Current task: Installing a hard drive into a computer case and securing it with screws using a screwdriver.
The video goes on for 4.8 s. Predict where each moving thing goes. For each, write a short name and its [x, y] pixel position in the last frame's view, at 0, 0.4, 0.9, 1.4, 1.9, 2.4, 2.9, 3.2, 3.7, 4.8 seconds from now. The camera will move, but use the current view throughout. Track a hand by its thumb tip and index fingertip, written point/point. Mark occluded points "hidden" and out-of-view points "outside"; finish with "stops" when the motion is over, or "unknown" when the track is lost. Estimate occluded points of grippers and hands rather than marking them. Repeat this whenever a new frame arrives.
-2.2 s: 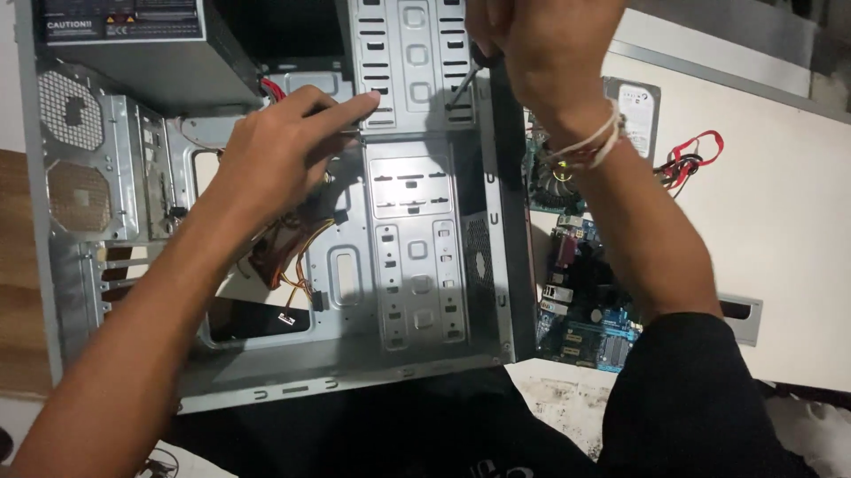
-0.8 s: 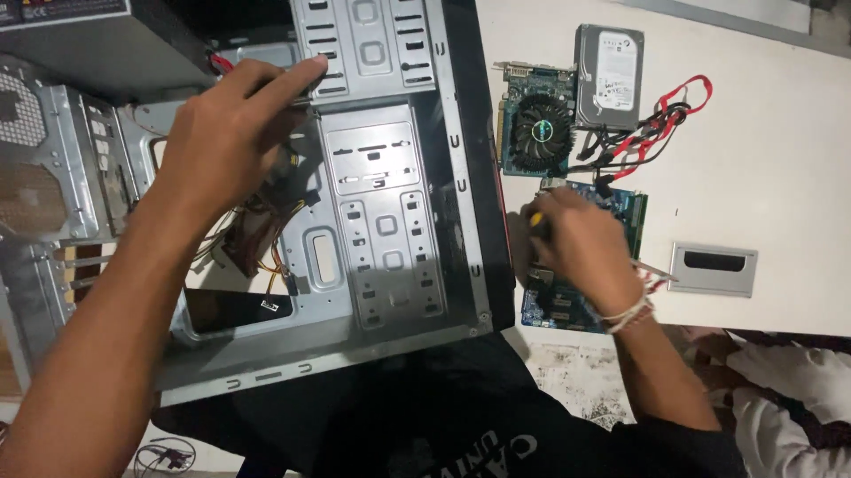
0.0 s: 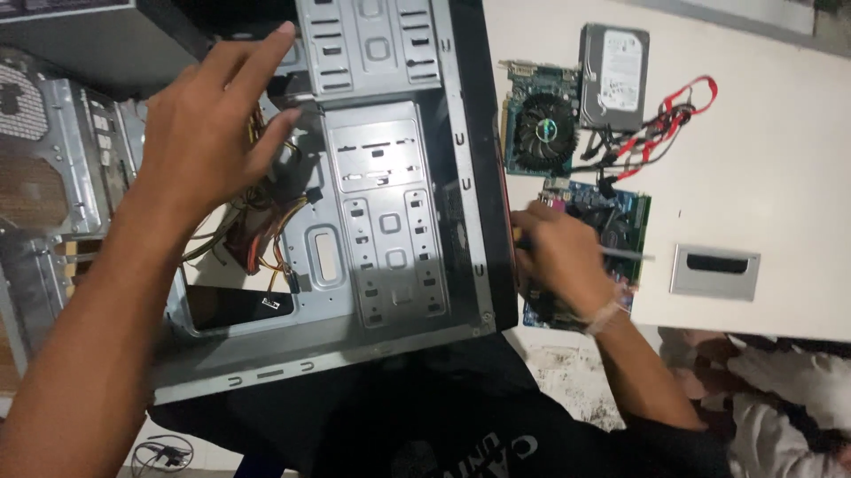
black and yellow screwdriver: [601, 250] [651, 210] [619, 191] [553, 210] [602, 228] [596, 223] [573, 209] [744, 208] [747, 216] [589, 210]
left hand: [290, 110]/[287, 33] [277, 91]/[267, 24] [267, 97]/[270, 46] [251, 86]/[261, 42] [254, 89]/[259, 43] [248, 91]/[255, 38] [245, 91]/[254, 36] [242, 98]/[248, 41] [235, 98]/[245, 37] [237, 88]/[245, 25]
right hand: [521, 242]/[518, 228] [610, 209]/[604, 203] [562, 199]/[561, 192] [537, 222]/[542, 202] [531, 220]/[528, 212] [522, 218]/[519, 215] [545, 207]/[541, 195] [688, 191]/[680, 190] [704, 220]/[685, 218] [517, 220]/[518, 218]

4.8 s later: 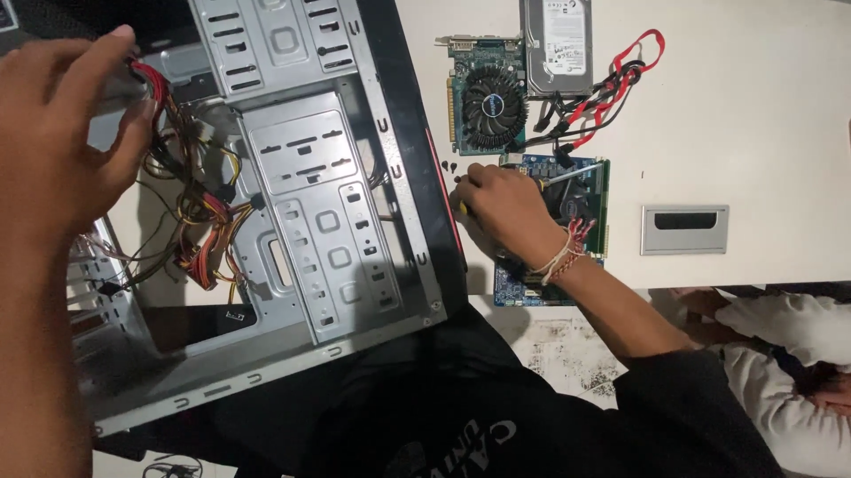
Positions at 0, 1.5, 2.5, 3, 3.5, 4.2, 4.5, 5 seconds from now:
black and yellow screwdriver: [543, 182] [552, 160] [519, 142] [542, 150] [399, 231] [369, 235] [370, 219] [562, 112]
small dark screw: hidden hidden hidden [452, 120] [307, 227] [275, 238] [281, 238] [233, 190]
left hand: [138, 100]/[128, 31] [124, 91]/[103, 20] [112, 98]/[92, 25] [211, 145]/[182, 100] [288, 217]/[275, 227] [306, 268]/[274, 282] [307, 303]/[301, 297] [234, 192]/[226, 206]
right hand: [473, 200]/[472, 198] [513, 149]/[516, 153] [459, 142]/[459, 152] [465, 130]/[496, 85] [346, 245]/[331, 151] [318, 276]/[262, 193] [322, 305]/[295, 237] [676, 132]/[669, 138]

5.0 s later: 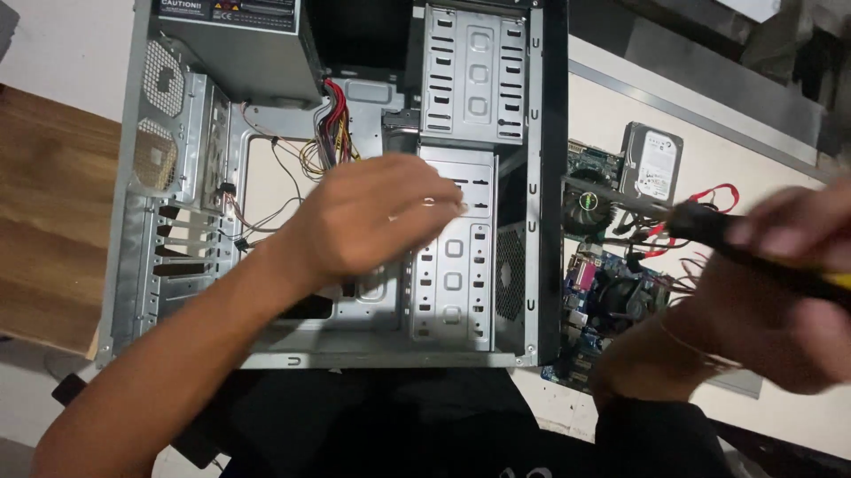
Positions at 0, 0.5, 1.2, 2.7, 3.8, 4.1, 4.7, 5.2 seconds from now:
black and yellow screwdriver: [705, 226] [601, 156] [562, 162] [563, 169] [540, 167] [563, 127] [568, 67] [553, 62]
small dark screw: [461, 203] [429, 168] [442, 178] [436, 170] [418, 174] [436, 116] [446, 109] [439, 113]
left hand: [457, 205]/[454, 213] [443, 181]/[423, 163] [445, 188]/[441, 172] [452, 183]/[435, 162] [466, 204]/[446, 139] [423, 131]/[409, 68] [395, 137]/[411, 100] [372, 154]/[425, 103]
right hand: [806, 266]/[796, 269] [713, 158]/[697, 135] [663, 153]/[646, 139] [673, 168]/[655, 150] [636, 159]/[592, 143] [668, 124]/[641, 114] [610, 30]/[652, 7] [582, 17]/[624, 1]

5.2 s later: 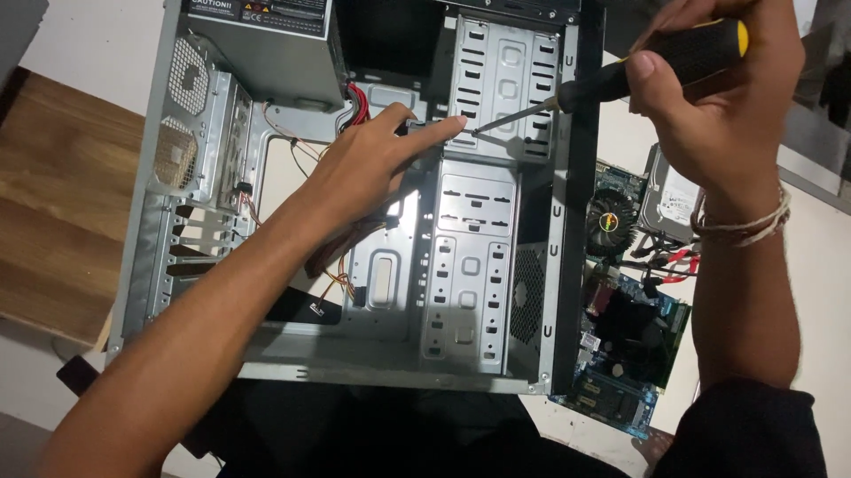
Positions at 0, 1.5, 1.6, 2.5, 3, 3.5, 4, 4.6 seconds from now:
black and yellow screwdriver: [598, 88] [513, 61] [513, 61] [528, 61] [521, 63] [523, 61] [525, 59] [541, 49]
left hand: [397, 164]/[457, 118] [396, 165]/[449, 122] [396, 166]/[448, 123] [395, 164]/[448, 117] [402, 164]/[449, 117] [395, 165]/[448, 116] [396, 159]/[448, 116] [410, 175]/[452, 118]
right hand: [634, 44]/[681, 31] [565, 41]/[554, 14] unknown

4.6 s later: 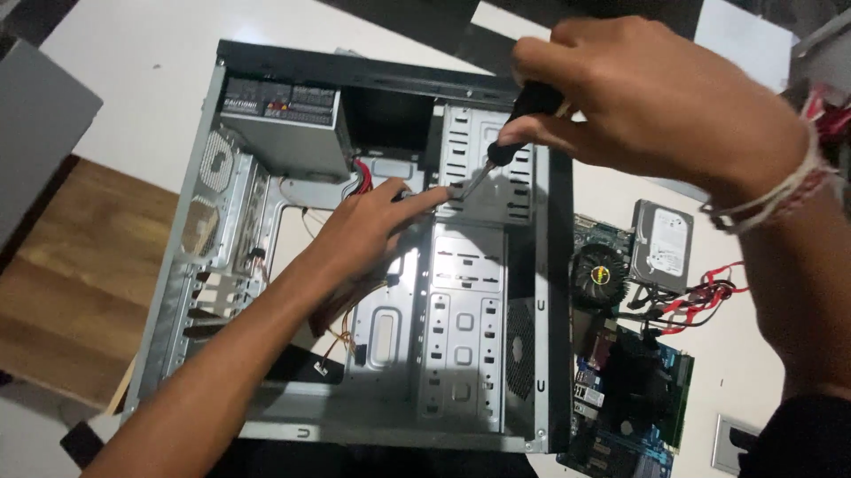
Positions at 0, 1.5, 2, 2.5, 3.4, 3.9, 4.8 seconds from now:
black and yellow screwdriver: [512, 139] [499, 152] [501, 151] [501, 152] [506, 151] [504, 146] [499, 138]
left hand: [411, 240]/[446, 191] [391, 227]/[449, 191] [389, 229]/[449, 190] [387, 224]/[448, 191] [382, 226]/[448, 189] [386, 226]/[449, 191] [392, 229]/[451, 190]
right hand: [509, 149]/[547, 96] [518, 149]/[503, 109] [480, 134]/[527, 70] [514, 142]/[510, 100] [519, 151]/[538, 86] [525, 140]/[530, 75] [481, 140]/[513, 67]

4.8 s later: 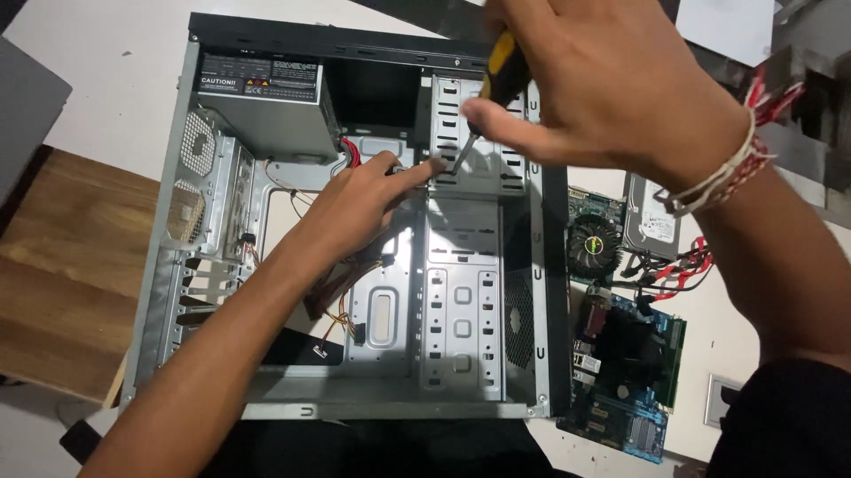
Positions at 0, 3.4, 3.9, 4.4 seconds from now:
black and yellow screwdriver: [489, 100] hidden [625, 184] [476, 240]
left hand: [382, 206]/[442, 162] [394, 192]/[435, 157] [397, 197]/[437, 161] [487, 276]/[497, 204]

